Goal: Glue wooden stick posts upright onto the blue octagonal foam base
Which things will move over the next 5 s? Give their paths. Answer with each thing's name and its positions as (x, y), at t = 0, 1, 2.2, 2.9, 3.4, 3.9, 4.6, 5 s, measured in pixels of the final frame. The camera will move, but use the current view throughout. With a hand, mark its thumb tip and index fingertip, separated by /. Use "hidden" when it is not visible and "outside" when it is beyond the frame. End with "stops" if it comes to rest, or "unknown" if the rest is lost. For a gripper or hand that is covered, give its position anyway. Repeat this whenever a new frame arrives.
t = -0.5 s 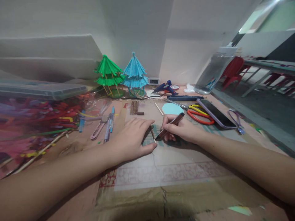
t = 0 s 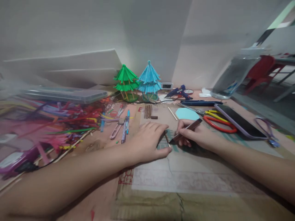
left hand: (171, 149)/(168, 129) (164, 139)/(168, 127) (160, 135)/(167, 133) (162, 135)/(167, 133) (162, 136)/(168, 132) (162, 139)/(169, 125) (171, 148)/(168, 122) (170, 146)/(167, 122)
right hand: (175, 132)/(180, 134) (174, 127)/(179, 130) (174, 130)/(178, 131) (174, 130)/(178, 132) (174, 129)/(179, 134) (175, 125)/(176, 128) (176, 126)/(179, 129) (176, 129)/(180, 130)

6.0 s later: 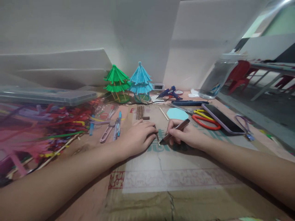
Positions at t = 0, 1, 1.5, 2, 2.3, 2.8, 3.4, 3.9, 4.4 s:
brown marker pen: (174, 131) (176, 132) (175, 130) (174, 131) (175, 131) (175, 129) (176, 126) (175, 127) (175, 128)
left hand: (156, 136)/(158, 134) (155, 136)/(159, 134) (155, 135)/(159, 134) (155, 135)/(158, 134) (155, 135)/(158, 134) (155, 135)/(158, 134) (161, 148)/(157, 134) (162, 145)/(157, 131) (151, 136)/(156, 130)
right hand: (166, 132)/(170, 133) (165, 132)/(170, 134) (164, 130)/(171, 133) (164, 130)/(171, 134) (164, 131)/(170, 135) (164, 127)/(171, 132) (167, 124)/(168, 127) (166, 128)/(166, 130) (165, 130)/(168, 130)

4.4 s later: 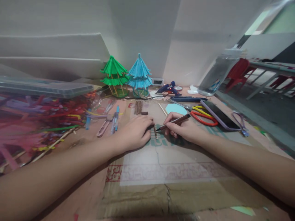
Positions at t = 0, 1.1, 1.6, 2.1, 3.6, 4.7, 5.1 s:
left hand: (149, 131)/(154, 125) (150, 131)/(155, 125) (151, 131)/(154, 126) (151, 131)/(153, 126) (158, 139)/(155, 126) (152, 131)/(155, 126) (151, 129)/(155, 126)
right hand: (164, 125)/(166, 125) (162, 129)/(167, 132) (164, 126)/(168, 132) (164, 126)/(168, 132) (165, 121)/(167, 125) stops

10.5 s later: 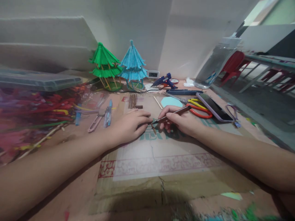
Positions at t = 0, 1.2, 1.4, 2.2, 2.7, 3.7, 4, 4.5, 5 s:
brown marker pen: (171, 115) (171, 119) (171, 119) (171, 119) (169, 117) (168, 121) stops
left hand: (146, 124)/(153, 122) (145, 125)/(151, 123) (145, 124)/(151, 123) (145, 125)/(152, 122) (144, 124)/(148, 124) (144, 123)/(146, 124) stops
right hand: (162, 116)/(161, 119) (159, 123)/(163, 124) (159, 123)/(163, 125) (159, 125)/(164, 126) (159, 120)/(161, 121) (156, 127)/(161, 127) (157, 128)/(160, 127) (156, 125)/(160, 126) (156, 125)/(160, 126)

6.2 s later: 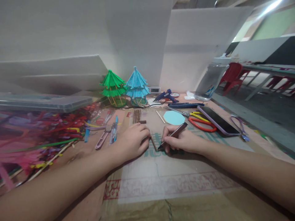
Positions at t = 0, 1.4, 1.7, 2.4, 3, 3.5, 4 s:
brown marker pen: (172, 136) (188, 119) (188, 117) (183, 121) (192, 115) (178, 123) (176, 126)
short plain wooden stick: (160, 117) (160, 117) (160, 124) (160, 147) (160, 149) (163, 148) (163, 147)
left hand: (148, 139)/(150, 140) (155, 120)/(151, 105) unknown
right hand: (161, 142)/(165, 142) (177, 115)/(179, 120) (179, 113)/(180, 118) (172, 120)/(174, 121) (177, 119)/(177, 119) (168, 125)/(168, 124) (167, 127)/(170, 128)

